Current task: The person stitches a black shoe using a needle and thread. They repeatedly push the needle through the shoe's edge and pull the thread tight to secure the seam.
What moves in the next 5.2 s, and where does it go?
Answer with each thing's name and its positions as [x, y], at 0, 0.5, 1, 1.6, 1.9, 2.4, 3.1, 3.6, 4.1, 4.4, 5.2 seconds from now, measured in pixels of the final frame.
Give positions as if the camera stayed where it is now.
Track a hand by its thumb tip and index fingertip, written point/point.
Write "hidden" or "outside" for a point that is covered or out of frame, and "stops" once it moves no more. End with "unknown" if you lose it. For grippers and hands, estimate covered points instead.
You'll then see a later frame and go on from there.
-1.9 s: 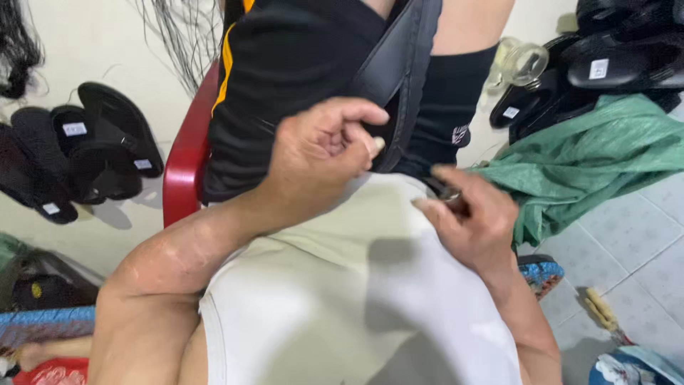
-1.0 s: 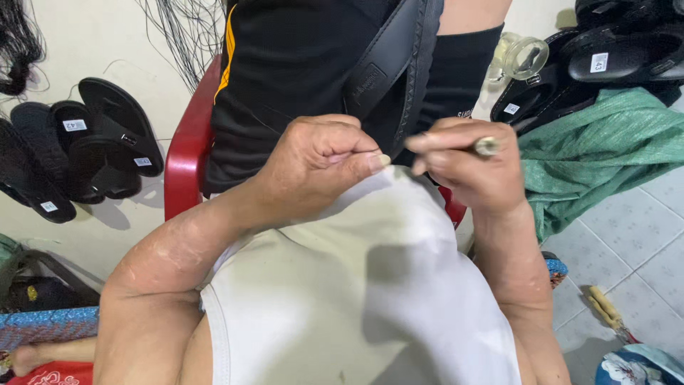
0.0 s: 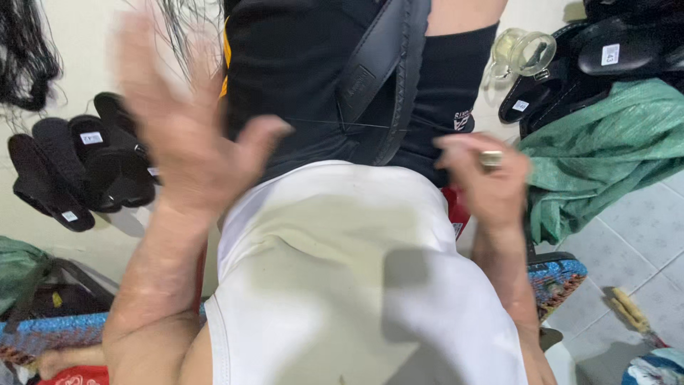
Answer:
stitching awl with brass collar: [489, 159] [493, 116] [484, 151] [430, 150] [428, 144] [433, 133] [421, 136] [424, 131] [432, 146] [443, 182] [502, 143]
black sandal: [388, 73] [388, 73] [388, 73] [388, 73] [388, 73] [391, 67] [378, 67] [391, 60] [396, 56] [390, 64] [390, 64]
black stitching thread: [340, 123] [406, 141] [409, 139] [320, 129] [374, 135] [374, 135] [265, 120] [369, 119] [391, 125] [403, 146] [394, 148]
left hand: [287, 125]/[204, 31] [345, 167]/[360, 183] [386, 138]/[402, 131] [127, 95]/[101, 84] [382, 164]/[367, 118] [388, 164]/[388, 96] [372, 153]/[362, 155] [374, 123]/[367, 116] [377, 125]/[378, 129] [374, 116]/[375, 102] [373, 147]/[362, 158]
right hand: [451, 145]/[441, 141] [464, 115]/[446, 121] [424, 152]/[437, 175] [417, 158]/[420, 143] [425, 149]/[422, 140] [428, 131]/[417, 132] [405, 133]/[414, 132] [405, 133]/[415, 126] [429, 142]/[433, 144] [414, 192]/[437, 163] [449, 162]/[439, 138]

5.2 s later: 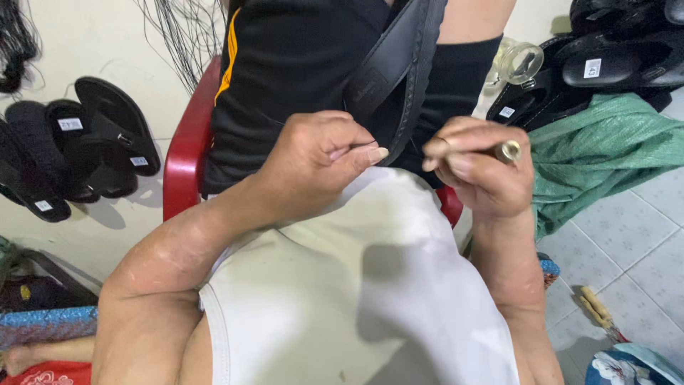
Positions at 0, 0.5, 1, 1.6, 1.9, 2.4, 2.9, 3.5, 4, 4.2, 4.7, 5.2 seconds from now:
stitching awl with brass collar: [508, 151] [615, 63] [557, 132] [503, 115] [491, 128] [478, 153] [440, 137] [445, 128] [426, 128] [431, 130] [441, 126] [457, 154]
black sandal: [402, 73] [402, 73] [402, 73] [402, 73] [402, 73] [402, 73] [402, 73] [408, 59] [402, 58] [403, 59] [416, 54] [419, 35]
black stitching thread: [400, 150] [410, 122] [333, 101] [390, 118] [380, 135] [311, 114] [287, 107] [287, 107] [287, 107] [380, 138] [384, 110] [413, 117]
left hand: [382, 149]/[370, 159] [359, 128]/[343, 148] [262, 84]/outside [374, 125]/[381, 143] [368, 130]/[360, 154] [120, 60]/[124, 63] [401, 153]/[387, 111] [403, 144]/[390, 130] [390, 135]/[371, 138] [380, 142]/[389, 148] [389, 114]/[386, 98] [399, 111]/[383, 85]
right hand: [455, 166]/[447, 143] [572, 52]/[580, 62] [524, 110]/[520, 115] [473, 115]/[452, 121] [445, 129]/[449, 152] [478, 150]/[472, 130] [437, 139]/[434, 132] [449, 129]/[431, 124] [423, 129]/[424, 125] [422, 129]/[427, 127] [426, 126]/[432, 118] [460, 154]/[459, 155]

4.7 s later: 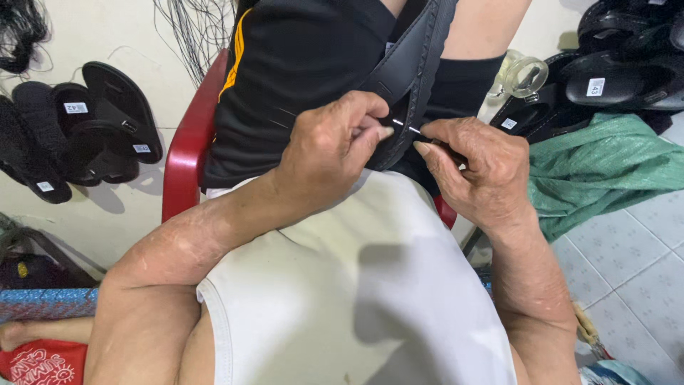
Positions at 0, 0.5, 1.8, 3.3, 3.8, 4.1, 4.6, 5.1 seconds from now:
stitching awl with brass collar: [434, 141] [449, 169] [454, 152] [504, 121] [503, 171] [439, 144] [454, 139] [432, 123]
black sandal: [413, 73] [418, 54] [411, 69] [411, 69] [411, 69] [411, 69] [415, 66] [408, 62]
black stitching thread: [381, 122] [408, 131] [394, 147] [386, 130] [380, 127] [343, 119] [283, 115] [283, 115]
left hand: [384, 127]/[382, 112] [394, 125]/[380, 99] [395, 149]/[400, 157] [360, 127]/[355, 145] [354, 132]/[341, 140] [130, 83]/[96, 73] [414, 158]/[391, 131] [400, 143]/[390, 128]
right hand: [420, 140]/[426, 133] [452, 169]/[451, 170] [402, 130]/[402, 129] [463, 119]/[460, 144] [471, 180]/[477, 139] [432, 152]/[435, 138] [450, 128]/[444, 138] [420, 113]/[408, 118]

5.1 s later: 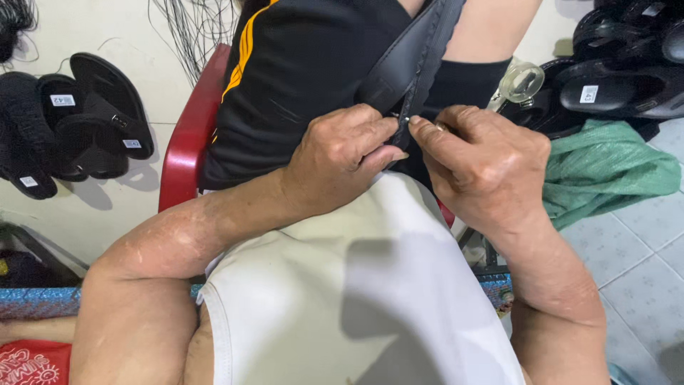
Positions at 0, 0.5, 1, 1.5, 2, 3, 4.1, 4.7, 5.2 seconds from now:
stitching awl with brass collar: [438, 128] [442, 142] [444, 135] [443, 137] [465, 185] [457, 160] [488, 158] [528, 109] [542, 171]
black stitching thread: [282, 118] [392, 132] [395, 120] [401, 127] [431, 137] [396, 143] [373, 118] [409, 125] [449, 142]
left hand: [405, 147]/[395, 132] [394, 144]/[406, 144] [396, 122]/[387, 106] [390, 135]/[388, 106] [390, 106]/[367, 76] [398, 159]/[381, 176] [346, 138]/[305, 49] [379, 113]/[370, 136] [424, 144]/[438, 117]
right hand: [426, 118]/[414, 123] [426, 135]/[435, 133] [429, 133]/[438, 127] [432, 131]/[433, 129] [422, 173]/[455, 151] [402, 154]/[401, 143] [462, 140]/[451, 134] [489, 113]/[489, 131] [472, 151]/[477, 179]

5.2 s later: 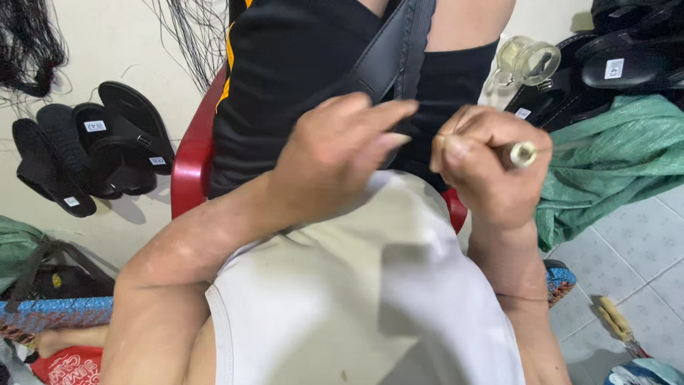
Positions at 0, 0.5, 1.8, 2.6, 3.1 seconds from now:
stitching awl with brass collar: [520, 155] [437, 137] [405, 111] [436, 115] [433, 113]
black stitching thread: [427, 133] [334, 120] [267, 121] [382, 110] [389, 113]
left hand: [398, 136]/[410, 108] [137, 106]/[102, 102] [386, 139]/[370, 122] [376, 113]/[378, 97] [380, 118]/[372, 90]
right hand: [446, 139]/[457, 168] [430, 143]/[434, 129] [394, 108]/[393, 112] [418, 116]/[427, 112] [417, 111]/[425, 109]

